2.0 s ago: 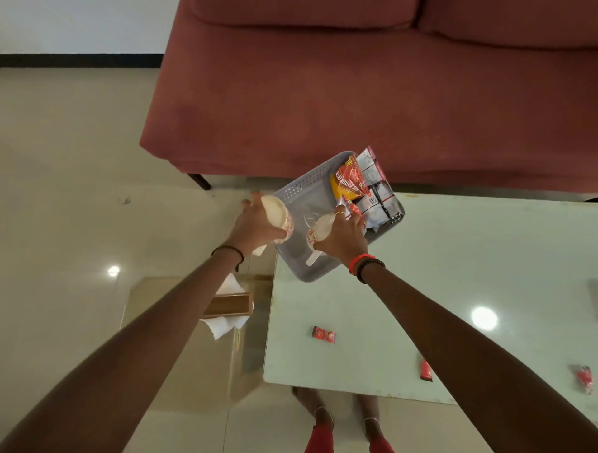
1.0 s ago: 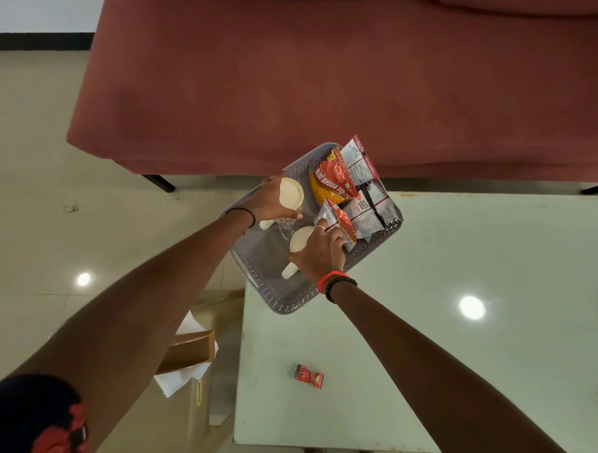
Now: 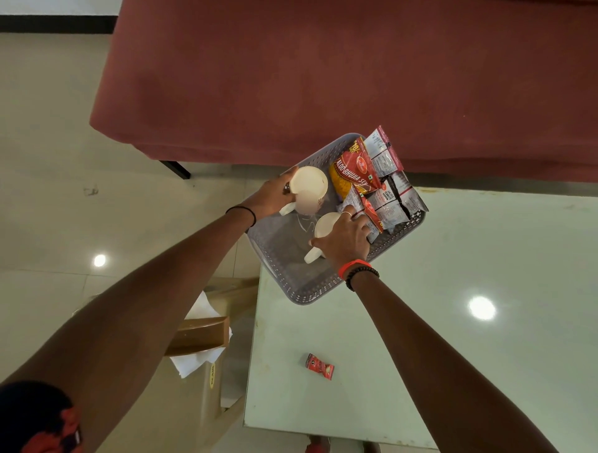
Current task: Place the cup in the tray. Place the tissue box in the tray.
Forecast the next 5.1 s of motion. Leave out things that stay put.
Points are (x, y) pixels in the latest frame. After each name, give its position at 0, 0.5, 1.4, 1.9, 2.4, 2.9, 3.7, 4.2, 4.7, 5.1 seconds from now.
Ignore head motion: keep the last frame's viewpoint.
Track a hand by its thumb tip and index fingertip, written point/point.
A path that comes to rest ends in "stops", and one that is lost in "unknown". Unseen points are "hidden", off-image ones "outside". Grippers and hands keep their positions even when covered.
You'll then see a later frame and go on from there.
wooden tissue holder: (198, 336) (198, 336) (184, 335) (194, 300) (278, 242) (286, 248) (271, 235) (283, 241) stops
stack of white tissues: (196, 358) (196, 358) (196, 358) (196, 358) (196, 358) (196, 358) (196, 358) (182, 331) (183, 333) (187, 338)
left hand: (297, 198)/(295, 167) (276, 194)/(268, 173) (160, 358)/(164, 326) (161, 314)/(177, 283) (253, 236)/(273, 220) (261, 230)/(291, 216) (198, 233)/(218, 208) (148, 345)/(152, 364) (177, 339)/(171, 354) (174, 335)/(169, 334)
right hand: (310, 242)/(350, 210) (318, 236)/(354, 211) (205, 351)/(198, 321) (204, 327)/(212, 294) (276, 268)/(296, 251) (292, 264)/(300, 259) (264, 251)/(267, 249) (203, 318)/(225, 298) (197, 328)/(216, 313) (204, 332)/(223, 293)

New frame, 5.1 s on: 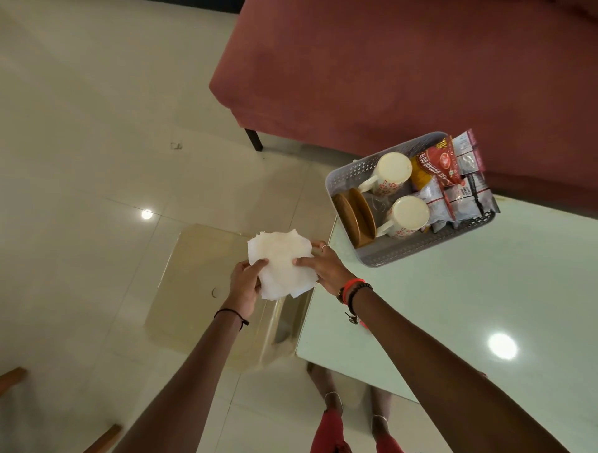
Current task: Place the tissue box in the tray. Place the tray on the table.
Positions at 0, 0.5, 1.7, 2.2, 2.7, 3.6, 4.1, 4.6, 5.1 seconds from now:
cream patterned mug: (392, 173) (392, 173) (392, 173) (392, 173) (392, 173) (392, 173) (391, 173) (413, 190) (475, 229)
cream patterned mug: (407, 216) (407, 216) (407, 216) (407, 216) (407, 216) (407, 216) (405, 216) (417, 239) (470, 292)
wooden tissue holder: (354, 217) (354, 217) (354, 217) (354, 217) (354, 217) (354, 217) (357, 216) (365, 228) (405, 263)
stack of white tissues: (281, 264) (347, 259) (364, 218) (361, 215) (360, 218) (357, 215) (357, 215) (366, 229) (409, 268)
grey perforated plastic tray: (408, 198) (408, 198) (408, 198) (408, 198) (408, 198) (405, 201) (406, 202) (423, 225) (484, 275)
left hand: (270, 261)/(264, 260) (333, 261)/(329, 229) (356, 200)/(345, 203) (351, 197)/(347, 196) (355, 195)/(337, 186) (345, 223)/(348, 223) (338, 229)/(344, 217) (341, 241)/(350, 230) (375, 275)/(386, 264)
right hand: (295, 263)/(307, 240) (357, 259)/(358, 241) (374, 237)/(374, 236) (371, 238)/(367, 235) (378, 239)/(375, 242) (498, 185)/(483, 181) (490, 183)/(478, 186) (513, 222)/(503, 225) outside/(587, 287)

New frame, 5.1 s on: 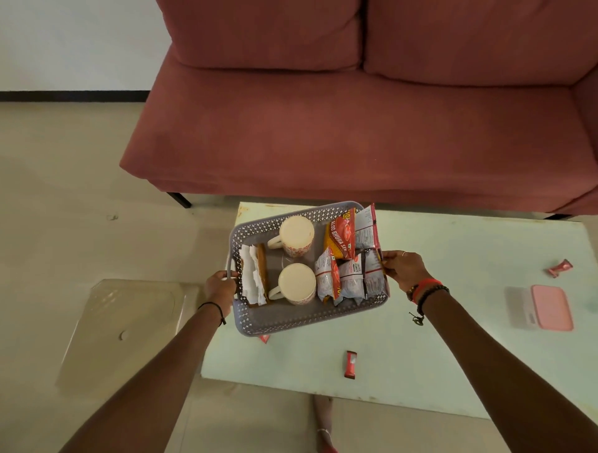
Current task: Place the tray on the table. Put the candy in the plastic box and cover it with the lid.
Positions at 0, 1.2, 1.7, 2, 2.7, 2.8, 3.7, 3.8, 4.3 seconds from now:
cream patterned mug: (296, 235) (437, 276) (430, 263) (423, 259) stops
cream patterned mug: (297, 283) (435, 334) (427, 308) (421, 302) stops
wooden tissue holder: (260, 273) (392, 309) (390, 286) (385, 282) stops
stack of white tissues: (251, 275) (382, 308) (384, 286) (380, 282) stops
grey perforated plastic tray: (308, 268) (448, 318) (437, 293) (431, 288) stops
left hand: (230, 286)/(239, 275) (354, 314)/(361, 304) (361, 290)/(365, 283) (358, 287)/(362, 280) (366, 295)/(356, 297) (368, 309)/(361, 309) (584, 342)/(553, 304) (583, 339)/(550, 287) (565, 336)/(547, 279)
right hand: (386, 269)/(377, 261) (549, 343)/(544, 336) (519, 320)/(515, 312) (508, 314)/(505, 305) (539, 329)/(529, 319) (552, 337)/(541, 328) (593, 321)/(588, 314) (583, 315)/(581, 305) (557, 304)/(557, 287)

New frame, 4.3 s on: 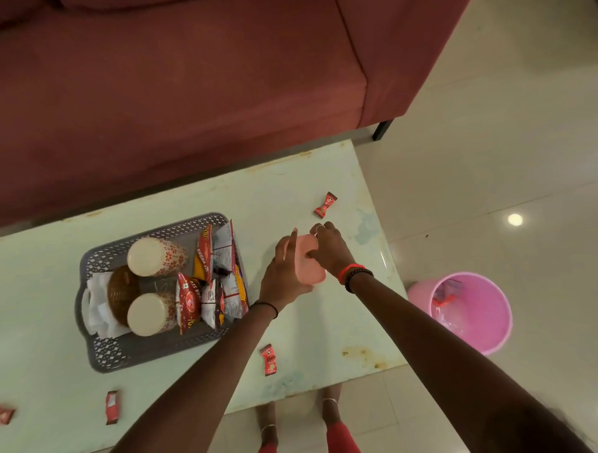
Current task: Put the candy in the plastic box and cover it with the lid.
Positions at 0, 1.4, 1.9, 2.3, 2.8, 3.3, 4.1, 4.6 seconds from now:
pink plastic lid: (309, 259) (317, 270) (367, 295) (360, 300) stops
red wrapped candy: (112, 407) (112, 407) (112, 407) (112, 407) (112, 407) (115, 400) (221, 314) (303, 254)
red wrapped candy: (269, 360) (269, 360) (269, 360) (269, 360) (276, 348) (284, 335) (307, 270) (307, 270)
left hand: (317, 289)/(293, 231) (313, 309)/(280, 264) (292, 358)/(283, 334) (241, 382)/(240, 371) (132, 414)/(104, 408) (111, 415)/(106, 409) (225, 321)/(215, 314) (309, 259)/(291, 237)
right hand: (308, 255)/(314, 232) (325, 270)/(337, 262) (363, 317)/(358, 304) (313, 340)/(314, 337) (265, 368)/(260, 347) (281, 346)/(279, 332) (313, 266)/(316, 254) (351, 227)/(339, 215)

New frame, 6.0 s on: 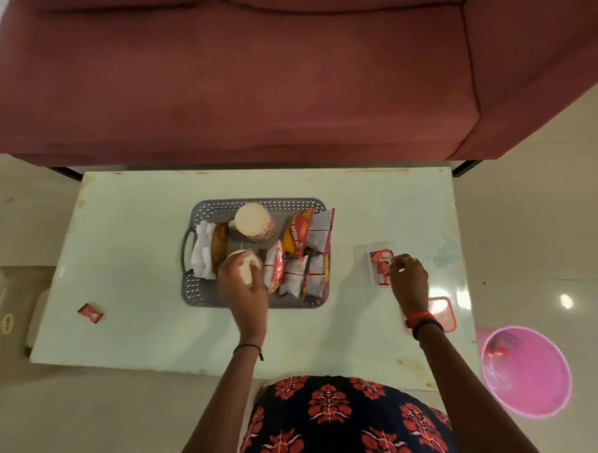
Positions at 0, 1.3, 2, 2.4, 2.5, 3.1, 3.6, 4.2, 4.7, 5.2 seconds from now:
pink plastic lid: (435, 315) (435, 315) (435, 315) (426, 315) (428, 316) (412, 256) (406, 262) (392, 270) (387, 260) (394, 258)
red wrapped candy: (91, 313) (148, 260) (388, 257) hidden hidden hidden hidden hidden hidden hidden
left hand: (243, 267)/(241, 256) (153, 263)/(141, 252) (391, 265)/(390, 247) (377, 253)/(378, 244) (367, 255)/(369, 246) (368, 257)/(369, 254) (378, 251)/(370, 250) (374, 256)/(369, 251) (372, 260)/(365, 259) (383, 260)/(386, 236)
right hand: (397, 263)/(393, 265) (394, 268)/(390, 260) (418, 313)/(423, 282) (438, 321)/(431, 288) (438, 322)/(436, 291) (413, 273)/(413, 244) (392, 283)/(403, 251) (385, 287)/(387, 256) (396, 270)/(402, 245) (414, 255)/(407, 243)

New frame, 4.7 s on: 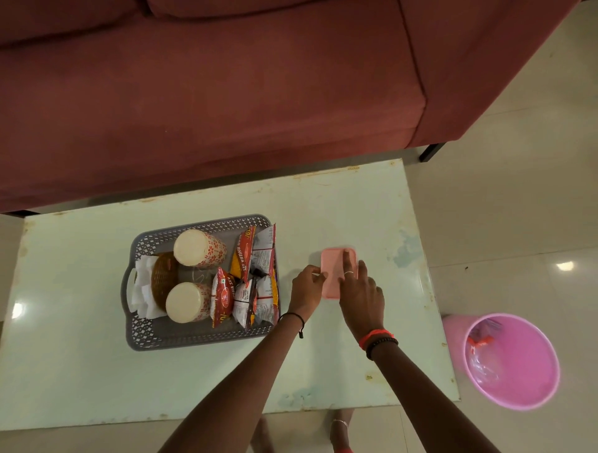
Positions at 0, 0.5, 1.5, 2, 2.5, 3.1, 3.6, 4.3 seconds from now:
pink plastic lid: (337, 272) (344, 269) (341, 272) (343, 271) (345, 269) (345, 271) (340, 272) (296, 271)
small clear plastic box: (335, 275) (341, 273) (338, 277) (341, 276) (342, 275) (341, 277) (336, 277) (296, 275)
left hand: (324, 273)/(320, 271) (334, 272)/(334, 246) (333, 284)/(326, 283) (341, 292)/(327, 253) (333, 277)/(328, 254) (345, 288)/(328, 252) (342, 290)/(350, 301) (302, 292)/(307, 293)
right hand: (348, 282)/(352, 253) (366, 262)/(359, 249) (362, 293)/(360, 283) (368, 292)/(364, 285) (360, 249)/(353, 248) (364, 252)/(356, 250) (361, 278)/(357, 266) (319, 278)/(315, 267)

